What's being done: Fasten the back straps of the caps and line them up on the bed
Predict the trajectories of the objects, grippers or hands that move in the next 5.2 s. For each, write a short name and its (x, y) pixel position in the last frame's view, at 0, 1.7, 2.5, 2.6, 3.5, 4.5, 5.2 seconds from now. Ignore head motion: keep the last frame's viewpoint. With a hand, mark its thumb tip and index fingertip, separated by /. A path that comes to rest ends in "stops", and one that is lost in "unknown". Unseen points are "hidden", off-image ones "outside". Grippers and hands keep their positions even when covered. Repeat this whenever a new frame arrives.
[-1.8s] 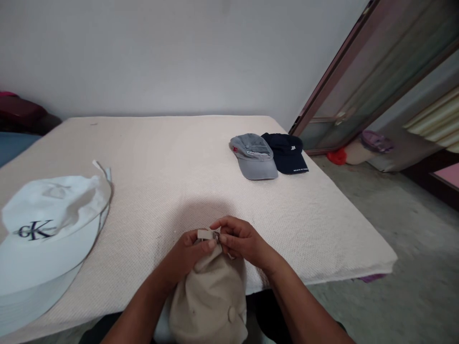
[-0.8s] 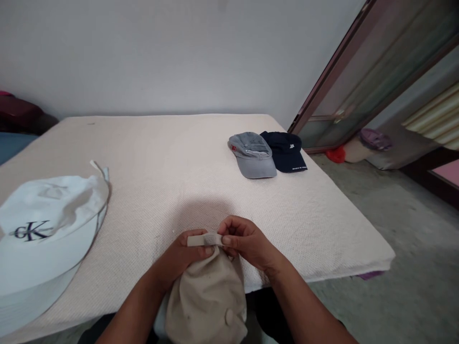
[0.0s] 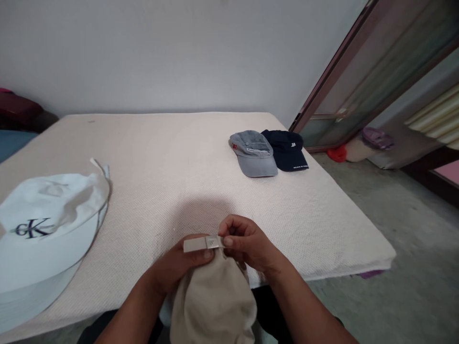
beige cap: (213, 298) (212, 303) (211, 307) (211, 306) (194, 284) (187, 233) (188, 191)
right hand: (224, 241)/(224, 234) (219, 249)/(215, 240) (212, 258)/(213, 250) (213, 258)/(213, 250) (204, 239)/(197, 243) (227, 206)/(221, 209) (222, 209)/(218, 208)

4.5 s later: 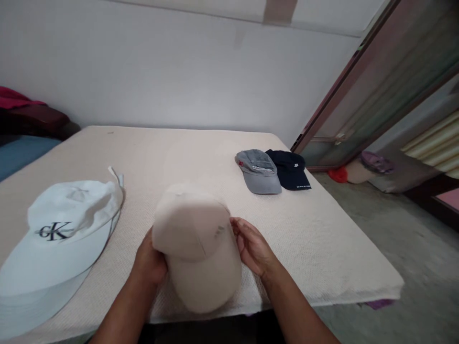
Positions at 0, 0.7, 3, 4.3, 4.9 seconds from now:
beige cap: (196, 245) (200, 204) (219, 170) stops
white CK cap: (65, 226) (65, 226) (44, 233) (195, 266) (212, 266)
left hand: (170, 221)/(174, 220) (160, 217)/(167, 216) (108, 237)/(114, 245) (150, 209)/(172, 211) (188, 230)/(193, 222)
right hand: (238, 221)/(232, 223) (233, 223)/(229, 222) (86, 229)/(94, 232) (236, 272)/(229, 259) (251, 276)/(234, 254)

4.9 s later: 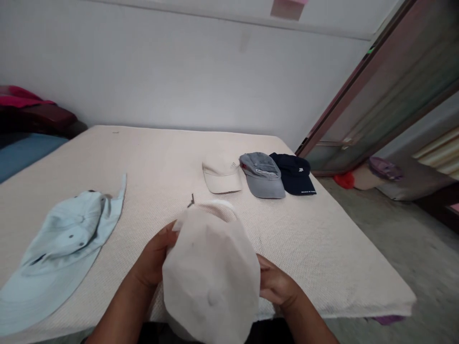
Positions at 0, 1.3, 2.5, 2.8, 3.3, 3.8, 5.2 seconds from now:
white CK cap: (211, 272) (231, 307) (226, 310) (227, 313) (227, 318) (230, 326) (234, 328)
left hand: (188, 233)/(193, 225) (219, 243)/(222, 247) (221, 245)/(222, 249) (225, 249)/(223, 255) (225, 251)/(226, 265) (234, 270)/(235, 267) (235, 273)/(229, 276)
right hand: (252, 284)/(234, 260) (251, 239)/(249, 242) (238, 252)/(239, 259) (237, 256)/(238, 261) (241, 263)/(238, 267) (234, 265)/(226, 255) (232, 262)/(232, 258)

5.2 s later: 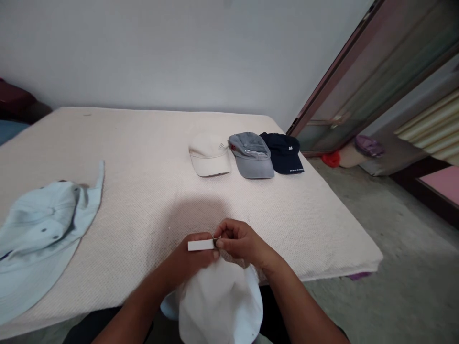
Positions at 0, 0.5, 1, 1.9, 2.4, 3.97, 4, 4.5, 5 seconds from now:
white CK cap: (219, 301) (216, 281) (201, 238) (314, 211) stops
pale blue polo cap: (39, 235) (39, 235) (39, 235) (39, 235) (39, 235) (125, 259) (131, 260) (202, 322) (224, 331)
left hand: (220, 252)/(214, 255) (200, 224)/(200, 232) unknown
right hand: (217, 241)/(218, 238) (223, 226)/(221, 232) (252, 231)/(243, 220) (364, 219)/(360, 213) (236, 214)/(230, 214) (176, 214)/(168, 212) (180, 214)/(172, 211) (238, 271)/(225, 245) (263, 275)/(242, 255)

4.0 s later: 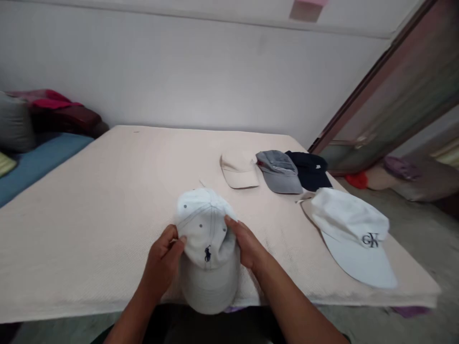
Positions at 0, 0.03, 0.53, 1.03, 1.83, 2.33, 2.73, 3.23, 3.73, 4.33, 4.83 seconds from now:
pale blue polo cap: (207, 247) (213, 247) (309, 300) (332, 304) (303, 315) (311, 321) (314, 321) (306, 324) stops
left hand: (184, 236)/(179, 249) (189, 238)/(184, 249) (222, 231)/(242, 237) unknown
right hand: (226, 218)/(216, 216) (231, 218)/(220, 215) (302, 268)/(281, 247) (324, 277)/(297, 259) (300, 229)/(289, 226) (292, 244)/(289, 244) (285, 251)/(281, 257) (275, 255)/(276, 262) stops

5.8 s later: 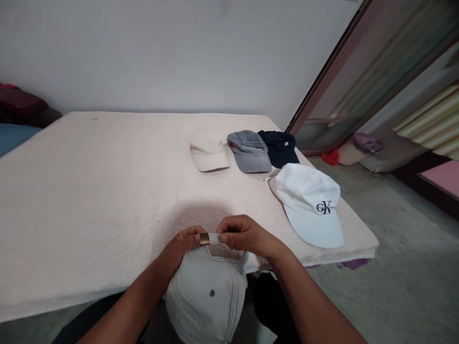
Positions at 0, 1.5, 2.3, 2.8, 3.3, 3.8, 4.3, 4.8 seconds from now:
pale blue polo cap: (207, 293) (211, 298) (207, 299) (210, 305) (214, 304) (214, 302) stops
left hand: (207, 235)/(205, 243) (213, 242)/(215, 244) (208, 243)/(206, 243) (214, 247)/(217, 247) (213, 246)/(218, 245) (213, 248)/(216, 248) (211, 248)/(212, 246) (211, 247)/(207, 249)
right hand: (219, 239)/(219, 240) (216, 243)/(207, 235) (215, 241)/(209, 233) (207, 247)/(210, 241) (216, 251)/(211, 243) (217, 253)/(212, 242) (216, 252)/(215, 241) (217, 252)/(216, 246)

